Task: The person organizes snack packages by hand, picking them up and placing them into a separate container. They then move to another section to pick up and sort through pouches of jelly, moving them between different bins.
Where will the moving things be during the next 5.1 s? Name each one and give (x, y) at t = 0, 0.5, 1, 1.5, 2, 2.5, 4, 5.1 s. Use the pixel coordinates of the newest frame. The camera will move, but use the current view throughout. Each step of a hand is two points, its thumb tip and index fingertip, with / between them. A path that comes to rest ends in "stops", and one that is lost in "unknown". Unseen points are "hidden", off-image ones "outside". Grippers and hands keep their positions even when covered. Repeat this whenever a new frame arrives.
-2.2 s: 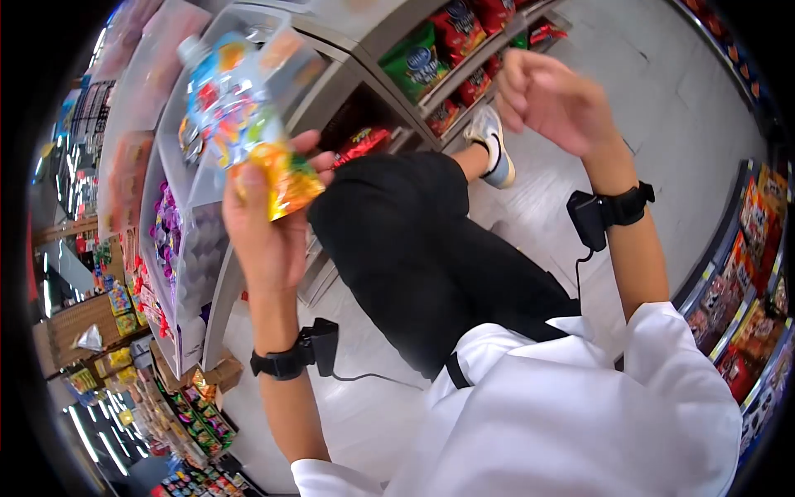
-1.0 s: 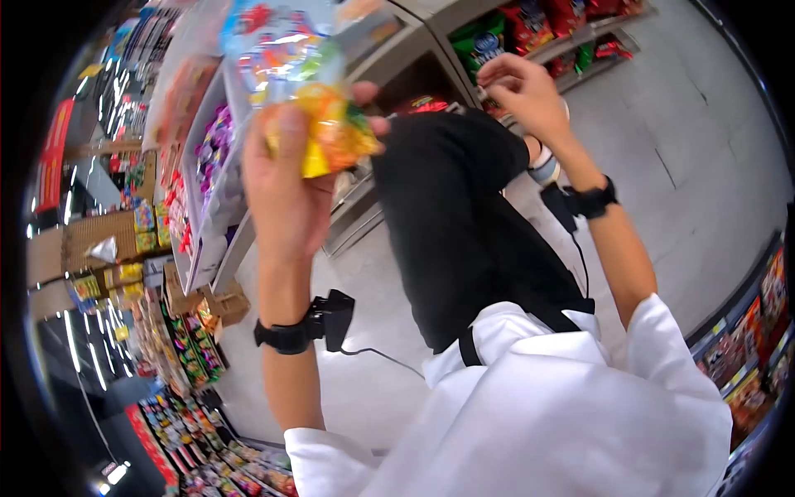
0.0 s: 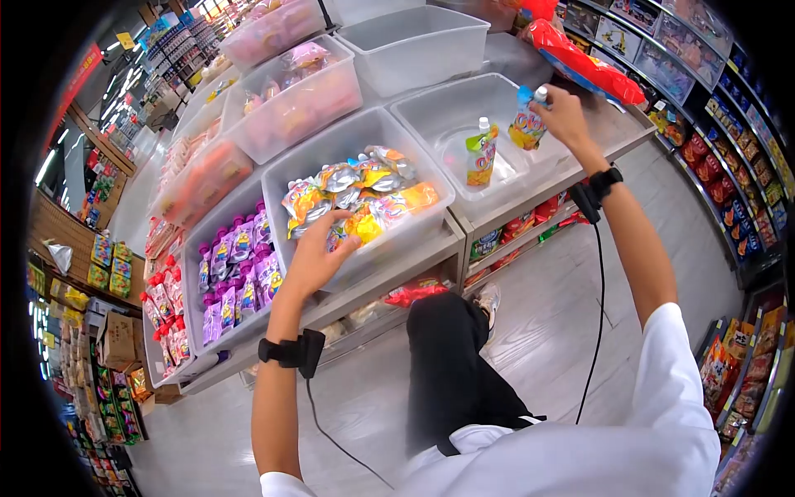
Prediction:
blue pineapple jelly pouch: (529, 122) (513, 138) stops
blue and yellow jelly pouch: hidden (359, 226) (348, 222) (346, 199) (322, 210) (453, 78) hidden (454, 123)
orange jelly pouch: (400, 205) (400, 205) (400, 205) (400, 205) (400, 205) (400, 205) (374, 174) (434, 150)
orange jelly pouch: hidden hidden hidden hidden hidden hidden (363, 231) (341, 205)
left hand: (353, 238)/(345, 214) (350, 242)/(337, 210) (349, 238)/(330, 205) (322, 216)/(326, 203) (303, 220)/(298, 204) (344, 234)/(338, 226) (344, 231)/(334, 216) (328, 222)/(324, 207)
right hand: (531, 99)/(537, 91) (497, 95)/(501, 76) (351, 214)/(347, 193) (380, 210)/(388, 191) (300, 189)/(303, 170) (449, 54)/(445, 36) (369, 147)/(368, 125) (354, 212)/(342, 181)

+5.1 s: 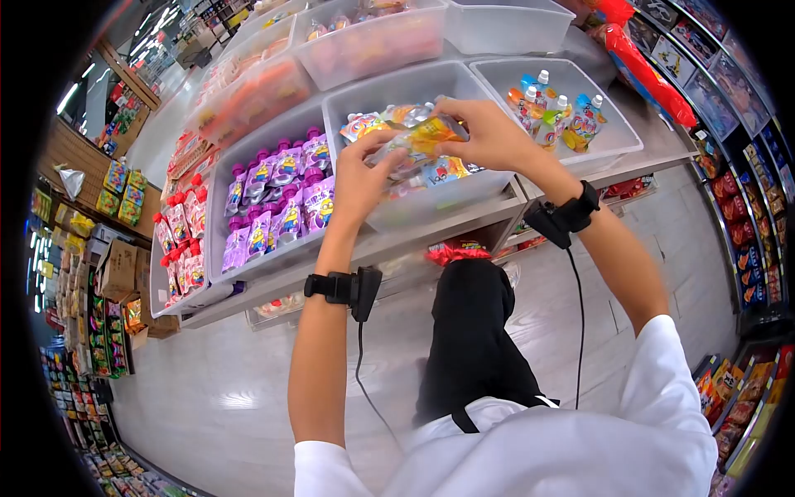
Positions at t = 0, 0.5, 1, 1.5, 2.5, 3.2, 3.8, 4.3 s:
orange jelly pouch: (420, 140) (537, 75) (593, 134) (561, 125) stops
green and yellow jelly pouch: hidden hidden hidden hidden hidden (425, 122) (440, 110) (412, 141)
left hand: (407, 152)/(403, 138) (406, 164)/(402, 156) (395, 157)/(388, 150) (382, 173)/(388, 113) (381, 140)/(383, 102) (404, 127)/(398, 133) (396, 130)/(371, 141) (393, 138)/(394, 142)
right hand: (441, 147)/(434, 114) (540, 119)/(525, 90) (584, 145)/(588, 124) (570, 103)/(585, 89) (438, 110)/(417, 91) (433, 139)/(450, 108) (444, 96)/(439, 97) (397, 120)/(394, 133)

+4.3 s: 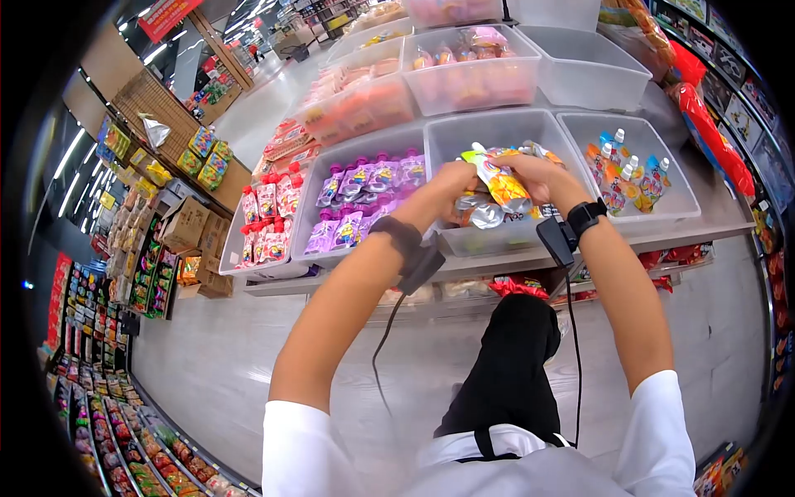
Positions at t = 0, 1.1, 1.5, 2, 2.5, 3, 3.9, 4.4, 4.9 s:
green and yellow jelly pouch: (499, 179) (543, 165) (656, 96) hidden hidden hidden hidden hidden hidden
orange and white jelly pouch: hidden (476, 157) (486, 171) (580, 129) (657, 114) hidden hidden hidden hidden
blue and yellow jelly pouch: hidden hidden (455, 197) (533, 162) (523, 158) (559, 158) (625, 145) (621, 162) (621, 162)
left hand: (483, 173)/(483, 176) (490, 152)/(480, 136) (499, 172)/(485, 151) (591, 134)/(576, 113) (554, 126)/(548, 124) (584, 126)/(580, 120) (486, 157)/(476, 136) (515, 194)/(507, 149) (505, 194)/(501, 149)
right hand: (489, 157)/(485, 168) (547, 158)/(554, 136) (657, 81)/(673, 68) (589, 121)/(594, 94) (667, 75)/(677, 62) (613, 136)/(606, 128) (628, 94)/(643, 84) (535, 194)/(515, 146) (528, 193)/(506, 148)

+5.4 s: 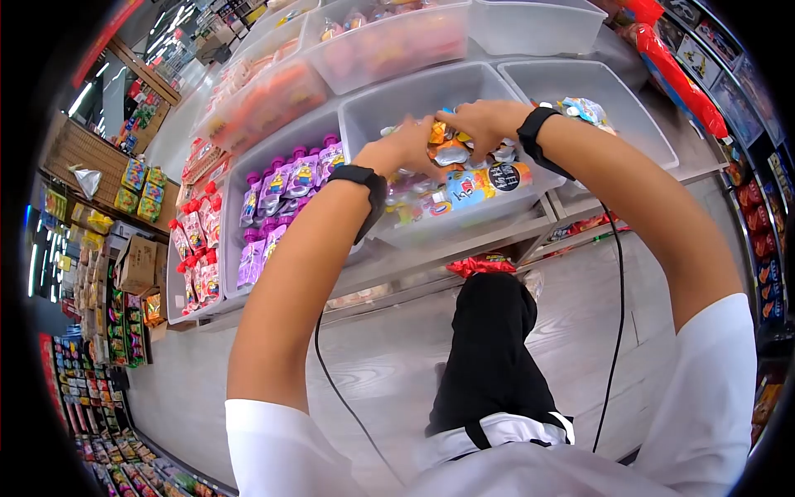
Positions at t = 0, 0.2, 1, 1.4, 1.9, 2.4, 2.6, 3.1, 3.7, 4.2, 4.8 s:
bunch of silver-bottomed jelly pouches: (452, 143) (452, 136) (446, 93) (501, 59) (610, 96) (583, 126) stops
small bunch of orange and green jelly pouches: hidden hidden (469, 142) (469, 142) (469, 142) (469, 142) (469, 142) (464, 137) (464, 137) (439, 129) (440, 158)
left hand: (438, 172)/(431, 119) (437, 155)/(431, 112) (431, 101)/(431, 69) (483, 61)/(487, 23) (588, 97)/(589, 44) (422, 165)/(419, 142) (411, 182)/(408, 166) (395, 161)/(400, 158) (395, 155)/(395, 152) (374, 142)/(381, 140) (358, 144)/(372, 139)
right hand: (481, 159)/(441, 116) (476, 145)/(440, 110) (479, 97)/(435, 68) (533, 56)/(483, 23) (633, 99)/(631, 71) (592, 116)/(589, 97) (506, 116)/(507, 96) (437, 117)/(473, 110) (439, 122)/(470, 122) (419, 114)/(423, 116) (402, 139)/(424, 144)

